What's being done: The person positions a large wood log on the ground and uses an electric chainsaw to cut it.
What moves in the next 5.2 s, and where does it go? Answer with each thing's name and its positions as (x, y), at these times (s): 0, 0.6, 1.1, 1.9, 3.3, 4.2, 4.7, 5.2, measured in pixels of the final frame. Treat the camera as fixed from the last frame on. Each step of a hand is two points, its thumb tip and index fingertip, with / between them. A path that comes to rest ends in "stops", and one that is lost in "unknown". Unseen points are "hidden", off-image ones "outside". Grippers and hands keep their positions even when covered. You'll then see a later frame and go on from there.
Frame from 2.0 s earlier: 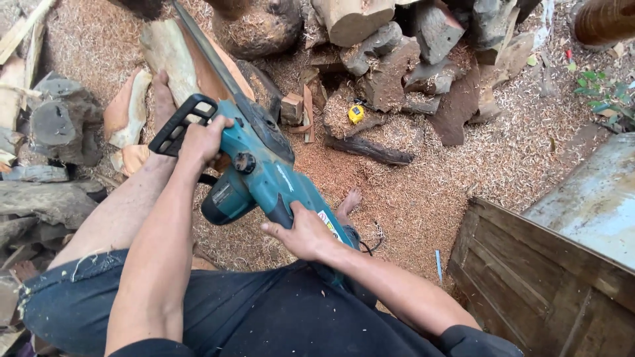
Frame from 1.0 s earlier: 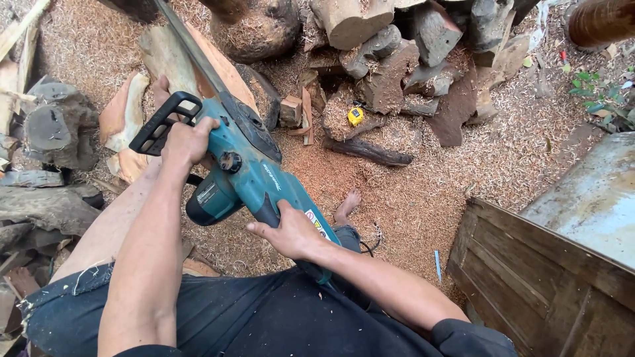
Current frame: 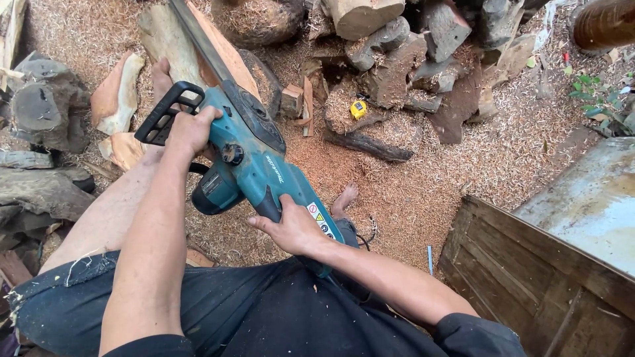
teal electric chainsaw: (240, 154) (272, 172) (298, 182) (288, 176) (267, 172) (252, 156) (258, 158) (303, 182)
left hand: (222, 114)/(197, 116) (224, 98)/(214, 106) (169, 53)/(191, 48) (157, 50)/(189, 58) (163, 61)/(166, 56) (238, 120)/(223, 130) (246, 122)/(230, 132) (172, 51)/(195, 54)
right hand: (251, 219)/(277, 210) (290, 233)/(309, 217) (311, 232)/(331, 225) (304, 227)/(319, 220) (275, 237)/(302, 230) (264, 214)/(286, 213) (272, 218)/(292, 211) (317, 233)/(336, 218)

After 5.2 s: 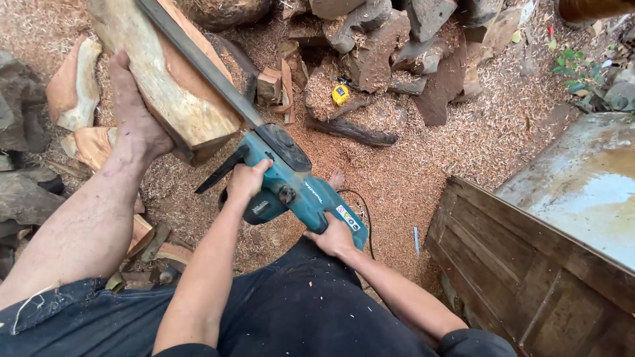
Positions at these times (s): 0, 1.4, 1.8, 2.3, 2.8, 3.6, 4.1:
teal electric chainsaw: (286, 185) (275, 180) (272, 180) (278, 178) (283, 171) (267, 178) (254, 181)
left hand: (117, 52)/(150, 50) (122, 48)/(152, 49) (113, 57)/(124, 47) (124, 46)/(155, 39) (119, 47)/(134, 42) (96, 58)/(121, 44) (97, 61)/(121, 42)
right hand: (303, 233)/(322, 215) (294, 232)/(306, 215) (289, 235)/(304, 221) (293, 231)/(308, 215) (302, 221)/(310, 212) (285, 236)/(305, 223) (272, 244)/(295, 236)

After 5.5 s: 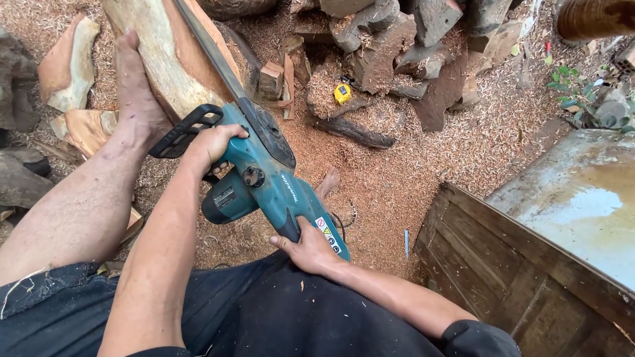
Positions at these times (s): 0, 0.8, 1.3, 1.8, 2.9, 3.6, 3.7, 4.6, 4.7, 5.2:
teal electric chainsaw: (258, 173) (281, 172) (283, 170) (278, 173) (266, 181) (270, 180) (274, 179) (283, 176) (282, 176) (276, 179)
left hand: (119, 47)/(131, 27) (144, 31)/(158, 25) (130, 33)/(144, 24) (123, 35)/(129, 29) (249, 138)/(235, 147) (260, 149)/(245, 160) (265, 149)/(248, 160) (272, 152)/(258, 164) (271, 152)/(257, 163) (265, 146)/(246, 156)
right hand: (270, 237)/(291, 225) (291, 226)/(307, 217) (297, 219)/(309, 205) (290, 225)/(306, 214) (272, 246)/(296, 238) (285, 242)/(302, 233) (291, 237)/(306, 230) (305, 223)/(310, 216) (303, 229)/(309, 222) (297, 238)/(305, 229)

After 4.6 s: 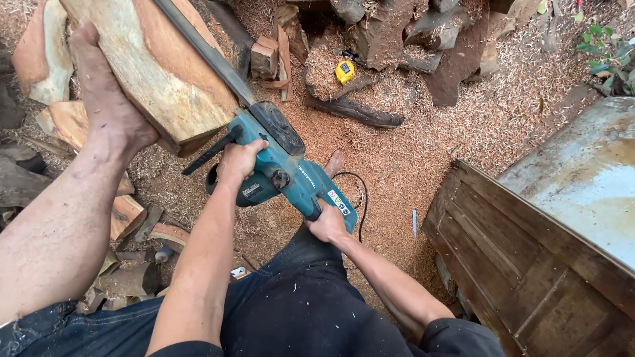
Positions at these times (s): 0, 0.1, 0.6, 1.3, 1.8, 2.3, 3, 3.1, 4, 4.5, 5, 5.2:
teal electric chainsaw: (281, 172) (279, 172) (271, 179) (272, 176) (274, 176) (274, 175) (274, 173) (274, 171) (233, 218) (169, 208) (184, 170) (183, 165)
large two-tone wood log: (154, 67) (154, 67) (154, 67) (154, 67) (154, 67) (154, 67) (154, 67) (154, 67) (154, 67) (132, 50) (170, 27) (178, 32)
left hand: (266, 148)/(253, 159) (264, 149)/(250, 160) (256, 146)/(237, 155) (259, 146)/(241, 156) (262, 148)/(244, 158) (263, 147)/(244, 158) (263, 144)/(241, 155) (263, 143)/(242, 153) (217, 232)/(219, 231) (151, 202)/(166, 218) (176, 173)/(188, 184) (178, 172)/(182, 178)
right hand: (307, 220)/(311, 211) (305, 227)/(311, 219) (298, 240)/(306, 229) (300, 236)/(307, 226) (300, 233)/(308, 223) (301, 232)/(307, 221) (301, 231)/(306, 221) (302, 231)/(308, 222) (303, 259)/(299, 229) (131, 104)/(126, 52) (160, 92)/(154, 48) (160, 89)/(156, 44)

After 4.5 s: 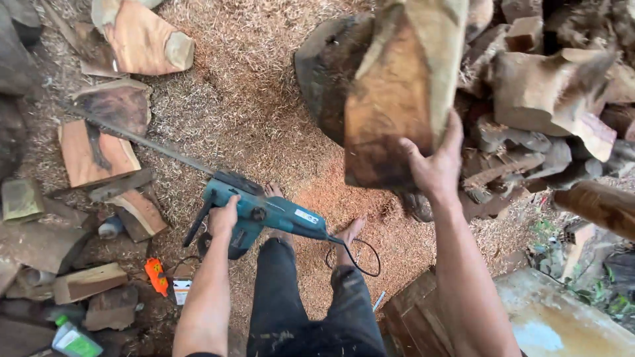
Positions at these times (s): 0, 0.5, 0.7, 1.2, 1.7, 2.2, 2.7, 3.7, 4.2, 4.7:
teal electric chainsaw: (248, 208) (234, 162) (235, 156) (231, 163) stops
large two-tone wood log: (405, 89) (433, 92) (435, 99) (371, 89) (339, 99) (312, 102) (369, 86) (383, 99) (410, 121) (410, 121)
left hand: (237, 194)/(228, 214) (221, 158)/(223, 174) (224, 158)/(218, 165) (343, 123)/(319, 94) (328, 109)/(312, 114) (289, 126)/(273, 135) (335, 107)/(327, 129) (342, 135)/(332, 144) (309, 212)/(295, 217) (276, 311)/(271, 312)
right hand: (404, 141)/(451, 111) (424, 145)/(460, 118) (425, 142)/(466, 118) (318, 160)/(350, 145) (396, 149)/(383, 146) (362, 149)/(352, 149) (423, 114)/(409, 123) (420, 280)/(402, 284) (459, 293)/(458, 280) (439, 306)/(438, 293)

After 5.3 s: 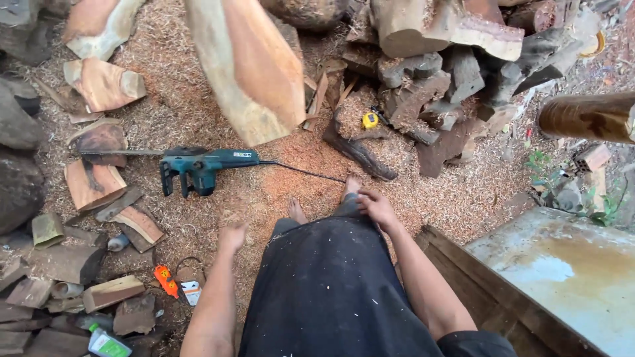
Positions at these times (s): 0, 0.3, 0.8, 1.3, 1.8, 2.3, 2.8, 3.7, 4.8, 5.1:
large two-tone wood log: (248, 64) (248, 64) (248, 64) (248, 64) (248, 64) (248, 64) (248, 64) (230, 47) (259, 38) (230, 47)
left hand: (252, 222)/(245, 227) (283, 199)/(276, 209) (314, 188)/(309, 185) (268, 230)/(270, 235) (201, 214)/(204, 219) (180, 176)/(183, 182) (166, 54)/(178, 69) outside (245, 30)/(199, 26) (172, 59)/(185, 62)
right hand: (358, 196)/(357, 191) (426, 199)/(431, 199) (410, 128)/(405, 128) (381, 180)/(381, 174) (290, 192)/(299, 183) (280, 212)/(291, 207) (318, 160)/(320, 165) (311, 109)/(299, 114) (315, 76)/(316, 90) (301, 89)/(304, 91)

